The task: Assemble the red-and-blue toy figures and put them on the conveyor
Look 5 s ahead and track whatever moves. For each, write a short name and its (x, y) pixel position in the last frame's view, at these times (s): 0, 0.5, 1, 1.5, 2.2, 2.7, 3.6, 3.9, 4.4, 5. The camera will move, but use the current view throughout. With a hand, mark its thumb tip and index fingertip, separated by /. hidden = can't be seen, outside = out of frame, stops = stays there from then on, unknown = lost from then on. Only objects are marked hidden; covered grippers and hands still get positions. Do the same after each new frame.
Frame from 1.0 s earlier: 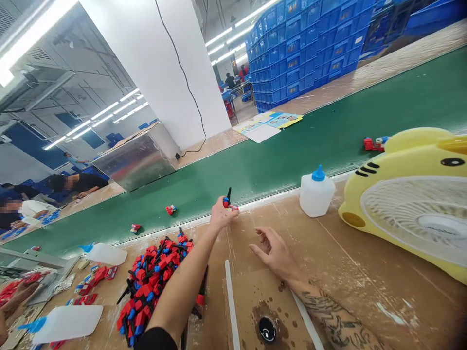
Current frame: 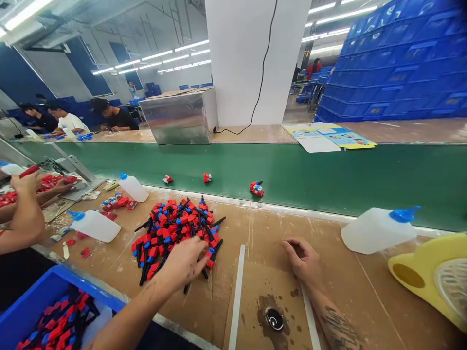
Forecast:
red toy body with striped front: (207, 178) (207, 178) (210, 178) (255, 202) (330, 239) (338, 247) (300, 249) (294, 247) (302, 234) (259, 190)
red-and-blue toy part with black rod: hidden hidden (173, 242) (203, 255) (316, 336) (333, 333) (285, 238) (280, 234) (290, 217) (262, 181)
left hand: (208, 250)/(210, 244) (205, 263)/(215, 248) (196, 250)/(200, 246) (211, 267)/(215, 252) (266, 318)/(287, 338) (268, 301)/(282, 301) (275, 247)/(272, 232) (278, 244)/(274, 235) (299, 236)/(286, 206) (264, 191)/(258, 181)
right hand: (285, 240)/(285, 242) (247, 221)/(251, 227) (212, 183)/(213, 178) (249, 206)/(255, 199) (316, 236)/(309, 225) (306, 245)/(304, 226) (277, 258)/(279, 232) (275, 255)/(283, 230) (284, 245)/(302, 228) (282, 242)/(286, 229)

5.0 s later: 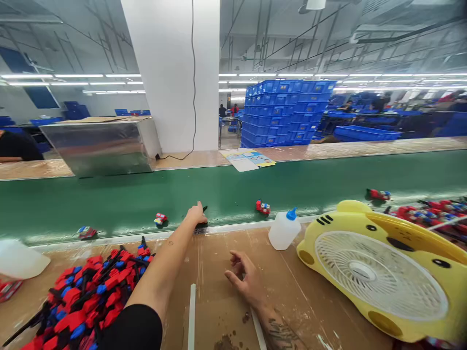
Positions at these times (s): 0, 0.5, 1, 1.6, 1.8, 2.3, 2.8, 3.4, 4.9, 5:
red toy body with striped front: (201, 221) (267, 215) stops
red-and-blue toy part with black rod: (204, 211) (263, 212) stops
red toy body with striped front: (161, 221) (161, 221) (161, 221) (171, 233) (181, 266) (227, 267) (229, 262) (219, 269) (226, 259) (223, 250)
red-and-blue toy part with black rod: hidden hidden (154, 318) (187, 329) (193, 328) (190, 341) outside outside (227, 246) (225, 236)
left hand: (209, 219)/(203, 209) (141, 303)/(143, 290) (129, 339)/(131, 335) outside/(170, 345) outside/(169, 340) outside/(184, 339) outside outside/(228, 345) (224, 269)/(230, 248) (224, 255)/(225, 237)
right hand: (227, 272)/(229, 256) (228, 277)/(229, 267) (176, 242)/(178, 237) (173, 239)/(175, 226) (185, 275)/(190, 253) (225, 280)/(227, 261) (230, 272)/(230, 257) (225, 284)/(222, 260) (227, 268)/(225, 257) (232, 261)/(228, 253)

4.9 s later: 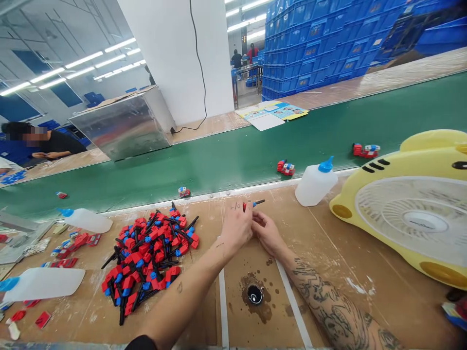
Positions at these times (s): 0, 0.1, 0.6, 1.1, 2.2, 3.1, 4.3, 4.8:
red toy body with striped front: (249, 216) (247, 208) (227, 179) (279, 170) stops
red-and-blue toy part with black rod: (250, 205) (248, 195) (228, 169) (276, 168) stops
red toy body with striped front: (184, 193) (184, 193) (184, 193) (184, 193) (202, 213) (280, 217) (273, 222) (242, 222)
red-and-blue toy part with black rod: hidden hidden hidden (47, 292) (147, 289) (246, 290) (278, 225) (227, 211)
left hand: (246, 223)/(250, 205) (245, 211)/(245, 196) (232, 179)/(226, 175) (201, 224)/(201, 216) (203, 281)/(206, 268) (218, 286)/(234, 286) (245, 230)/(238, 217) (259, 229)/(248, 212)
right hand: (248, 221)/(246, 213) (252, 216)/(249, 210) (255, 212)/(250, 210) (250, 220)/(247, 217) (215, 213)/(222, 207) (259, 220)/(262, 208) (258, 231)/(253, 214) (250, 231)/(252, 220)

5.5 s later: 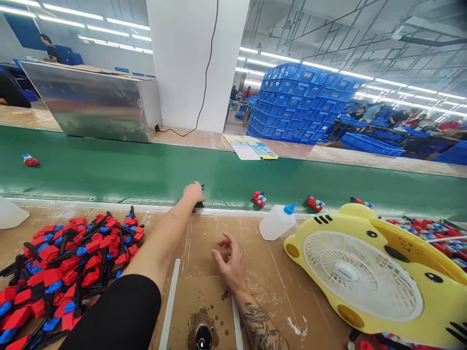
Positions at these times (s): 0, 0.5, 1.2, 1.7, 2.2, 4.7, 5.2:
red toy body with striped front: (199, 198) (282, 196) stops
red-and-blue toy part with black rod: (201, 189) (284, 195) stops
red-and-blue toy part with black rod: hidden hidden (147, 250) (179, 276) (182, 258) (179, 246) (180, 241)
red toy body with striped front: hidden hidden hidden hidden hidden outside (25, 194)
left hand: (205, 192)/(200, 187) (190, 208)/(185, 198) (139, 254)/(144, 251) (172, 283)/(182, 275) (182, 266)/(186, 256) (183, 254)/(187, 247) unknown
right hand: (216, 250)/(223, 234) (216, 249)/(219, 238) (215, 248)/(216, 247) (216, 248)/(216, 252) (217, 248)/(217, 253) (122, 218)/(131, 216) (41, 200)/(49, 190)

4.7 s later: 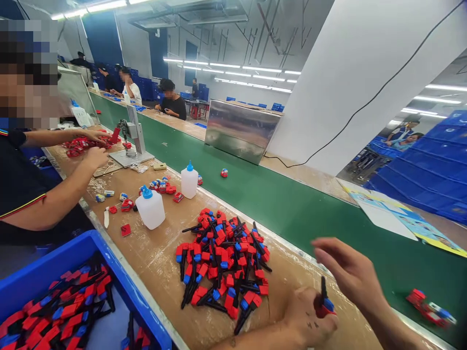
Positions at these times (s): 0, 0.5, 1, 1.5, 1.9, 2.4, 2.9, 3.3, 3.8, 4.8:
red-and-blue toy part with black rod: (324, 304) (330, 303) (335, 302) (306, 287) outside outside (336, 329) (346, 314) (353, 317) (326, 242)
red toy body with striped front: (199, 180) (202, 180) (225, 187) outside outside hidden hidden hidden hidden (450, 304)
right hand: (313, 251)/(309, 249) (202, 185)/(205, 180) (225, 198)/(221, 187) outside/(422, 326) outside outside outside outside outside outside

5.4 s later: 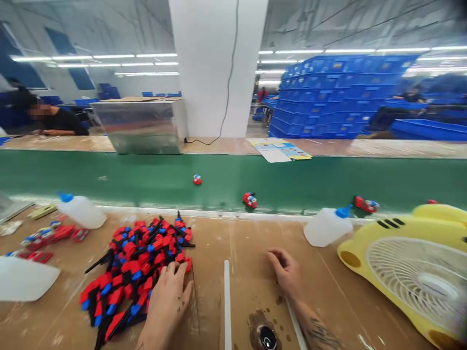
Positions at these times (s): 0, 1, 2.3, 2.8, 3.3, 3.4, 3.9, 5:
red toy body with striped front: (197, 180) (203, 184) (273, 252) (277, 251) (281, 248) (282, 247) (280, 250) (273, 254)
red-and-blue toy part with black rod: (184, 262) (206, 277) hidden hidden (258, 306) (266, 322) (274, 348) (242, 249)
left hand: (185, 277)/(187, 262) (208, 290)/(214, 291) unknown
right hand: (269, 252)/(268, 254) (205, 186)/(207, 182) (276, 257)/(261, 238) (277, 253)/(263, 240) (276, 251)/(268, 239) (276, 251)/(269, 240) (274, 250)/(267, 241) (267, 266)/(261, 245)

